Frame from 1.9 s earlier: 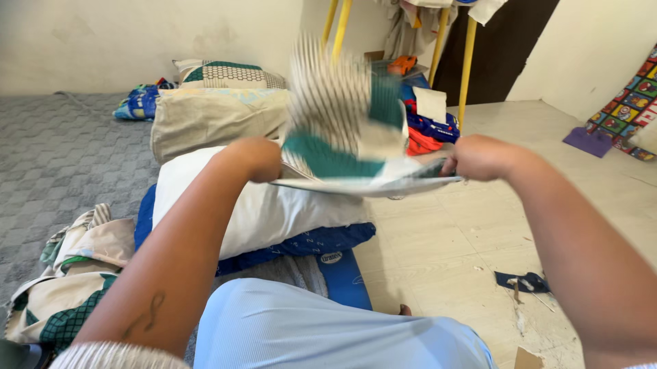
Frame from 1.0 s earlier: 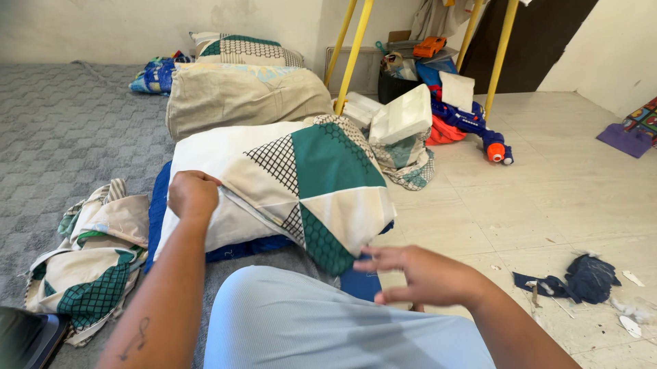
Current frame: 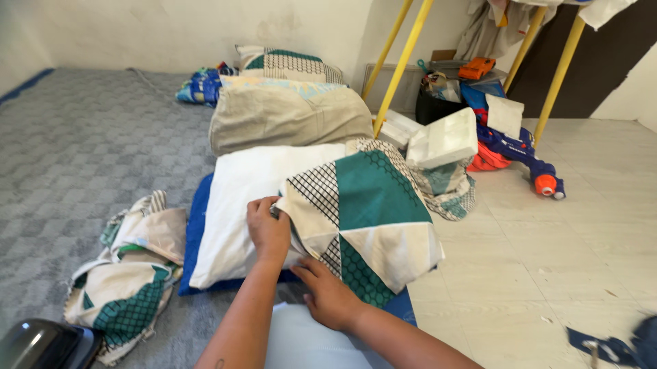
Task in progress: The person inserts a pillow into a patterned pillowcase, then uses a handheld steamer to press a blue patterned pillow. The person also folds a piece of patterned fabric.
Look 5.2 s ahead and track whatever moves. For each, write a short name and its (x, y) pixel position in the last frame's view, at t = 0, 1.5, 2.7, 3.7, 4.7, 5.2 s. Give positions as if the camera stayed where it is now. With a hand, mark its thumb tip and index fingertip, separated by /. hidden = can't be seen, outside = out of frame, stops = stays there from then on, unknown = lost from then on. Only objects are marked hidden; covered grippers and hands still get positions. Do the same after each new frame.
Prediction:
teal and cream patterned pillowcase: (354, 215) (420, 195) (246, 207) (323, 177) (323, 177) (227, 193)
white pillow: (267, 210) (380, 298) (440, 217) (397, 261) (344, 297) (306, 271)
left hand: (280, 210)/(276, 197) (335, 138)/(336, 137) (237, 100)/(261, 76) (392, 128)/(433, 96) (268, 240)/(278, 220) (236, 268)/(237, 237)
right hand: (305, 298)/(294, 265) (471, 295)/(476, 275) (533, 217)/(531, 203) (436, 232)/(412, 186) (337, 252)/(319, 230) (301, 205)/(296, 201)

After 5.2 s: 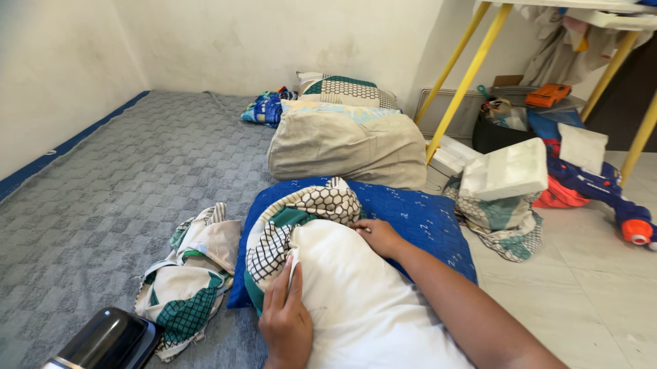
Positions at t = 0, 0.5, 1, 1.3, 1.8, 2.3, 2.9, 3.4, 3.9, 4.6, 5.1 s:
teal and cream patterned pillowcase: (289, 217) (289, 213) (291, 221) (294, 227) (376, 203) (414, 237) (423, 240) (410, 242) (408, 242) (453, 195) (421, 197)
white pillow: (359, 302) (341, 283) (338, 287) (344, 305) (399, 325) (415, 354) (437, 357) (430, 351) (429, 351) (468, 345) (420, 320)
left hand: (293, 295)/(297, 264) (289, 293)/(289, 269) (294, 297)/(292, 285) (297, 304)/(292, 304) (322, 312)/(315, 312) (366, 287)/(364, 275) (458, 301)/(454, 299) (391, 312)/(392, 301) (343, 284)/(340, 283) (332, 244)/(327, 218) (334, 256)/(340, 236)
right hand: (356, 230)/(352, 226) (325, 229)/(319, 225) (321, 234)/(321, 234) (322, 250)/(312, 237) (459, 222)/(492, 189) (450, 249)/(478, 236) (466, 251)/(469, 234) (465, 255)/(465, 252) (465, 265)/(460, 260) (559, 226)/(545, 204) (465, 262)/(465, 251)

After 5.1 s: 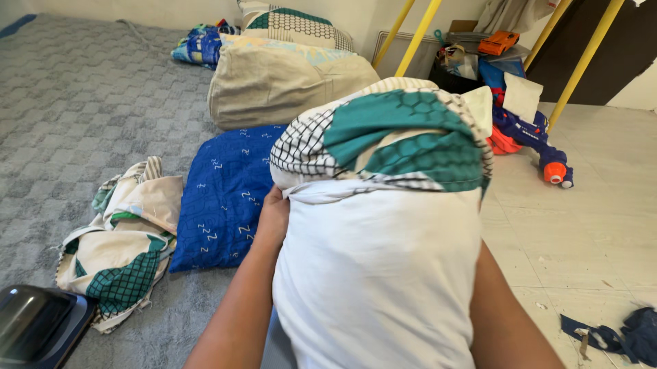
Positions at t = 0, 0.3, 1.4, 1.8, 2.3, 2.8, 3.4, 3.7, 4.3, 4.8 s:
teal and cream patterned pillowcase: (382, 138) (366, 184) (369, 212) (371, 202) (387, 227) (429, 104) (389, 178) (388, 181) (357, 172) (360, 167)
white pillow: (378, 256) (368, 275) (383, 299) (391, 289) (368, 303) (378, 244) (347, 262) (351, 252) (354, 259) (355, 256)
left hand: (294, 203)/(299, 184) (290, 242)/(289, 237) (317, 273)/(315, 267) (369, 237)/(369, 228) (408, 349)/(398, 333) (359, 155)/(353, 153) (330, 129)/(322, 129) (340, 130)/(340, 133) (262, 155)/(277, 148) (298, 202)/(299, 193)
right hand: (420, 201)/(420, 192) (420, 222)/(423, 218) (438, 262)/(443, 260) (450, 235)/(440, 237) (423, 295)/(432, 286) (464, 168)/(476, 144) (376, 249)/(365, 232) (376, 271)/(367, 261) (385, 253)/(401, 228) (398, 240)/(409, 220)

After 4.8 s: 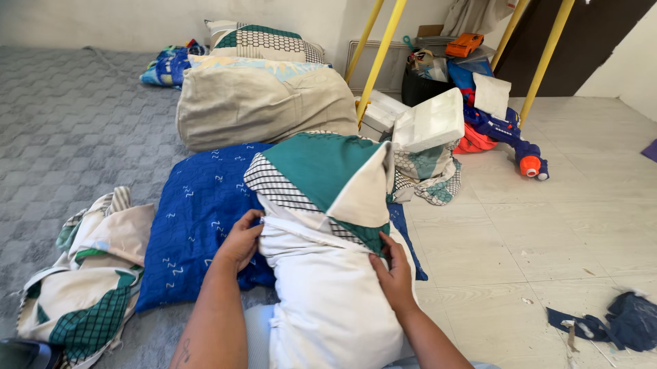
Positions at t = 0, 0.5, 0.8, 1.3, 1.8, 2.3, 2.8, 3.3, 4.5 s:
teal and cream patterned pillowcase: (326, 184) (328, 176) (322, 169) (302, 173) (307, 176) (312, 166) (311, 177) (308, 176) (327, 182)
white pillow: (328, 277) (347, 282) (343, 259) (346, 255) (338, 266) (329, 255) (338, 262) (328, 252) (317, 258)
left hand: (267, 225)/(268, 216) (265, 208)/(277, 202) (267, 217)/(272, 214) (253, 254)/(251, 259) (301, 205)/(301, 198) (340, 263)/(348, 252) (312, 229)/(314, 218) (379, 192)/(377, 190) (259, 219)/(254, 203)
right hand: (369, 257)/(380, 234) (279, 322)/(288, 260) (277, 280)/(284, 218) (260, 275)/(266, 223) (303, 271)/(301, 233) (312, 228)/(317, 211) (324, 258)/(324, 254) (378, 251)/(372, 251) (378, 268)/(402, 240)

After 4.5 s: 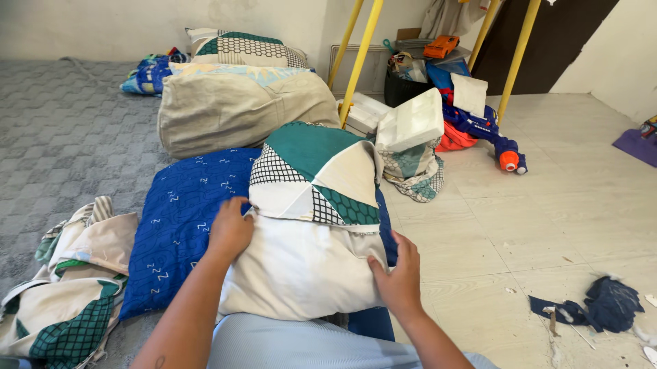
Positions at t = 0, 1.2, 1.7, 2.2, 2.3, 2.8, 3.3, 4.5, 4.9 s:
teal and cream patterned pillowcase: (315, 176) (326, 145) (273, 22) (287, 145) (290, 147) (298, 146) (294, 146) (303, 180) (305, 174)
white pillow: (308, 251) (327, 205) (319, 172) (282, 232) (283, 236) (286, 241) (290, 238) (305, 260) (302, 253)
left hand: (250, 216)/(245, 200) (274, 183)/(271, 180) (410, 99)/(422, 92) (338, 212)/(339, 200) (317, 207)/(312, 191) (321, 218)/(306, 191) (324, 211)/(305, 188) (251, 239)/(251, 219) (251, 223)/(241, 223)
right hand: (368, 257)/(390, 230) (337, 238)/(370, 212) (337, 229)/(343, 217) (356, 307)/(361, 300) (374, 275)/(374, 274) (339, 197)/(348, 187) (338, 203)/(350, 209) (372, 284)/(372, 258) (361, 273)/(369, 252)

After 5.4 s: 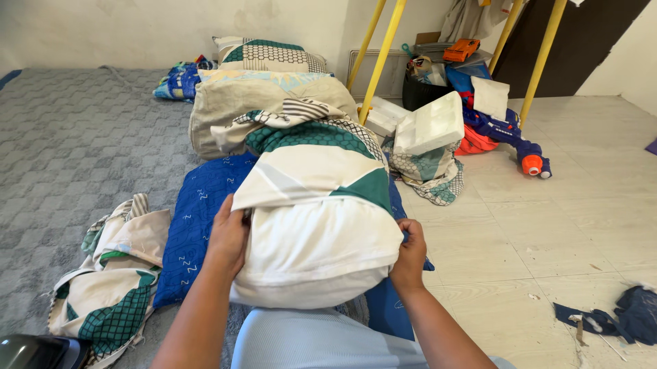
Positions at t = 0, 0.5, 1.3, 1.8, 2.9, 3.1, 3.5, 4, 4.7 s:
teal and cream patterned pillowcase: (313, 159) (311, 186) (318, 164) (321, 166) (311, 182) (306, 188) (312, 192) (309, 193) (303, 193)
white pillow: (316, 241) (313, 266) (324, 237) (342, 234) (335, 249) (325, 258) (329, 266) (329, 265) (318, 256)
left hand: (247, 202)/(255, 194) (243, 282)/(248, 273) (260, 234)/(268, 230) (275, 222)/(275, 218) (255, 249)/(241, 258) (251, 273)/(241, 268) (340, 244)/(346, 233) (342, 244)/(343, 241) (358, 251)/(365, 226)
right hand: (384, 236)/(393, 235) (396, 266)/(393, 260) (395, 215)/(393, 211) (431, 236)/(438, 219) (289, 292)/(273, 280) (347, 287)/(343, 274) (392, 259)/(382, 250) (382, 249)/(390, 238) (399, 227)/(385, 227)

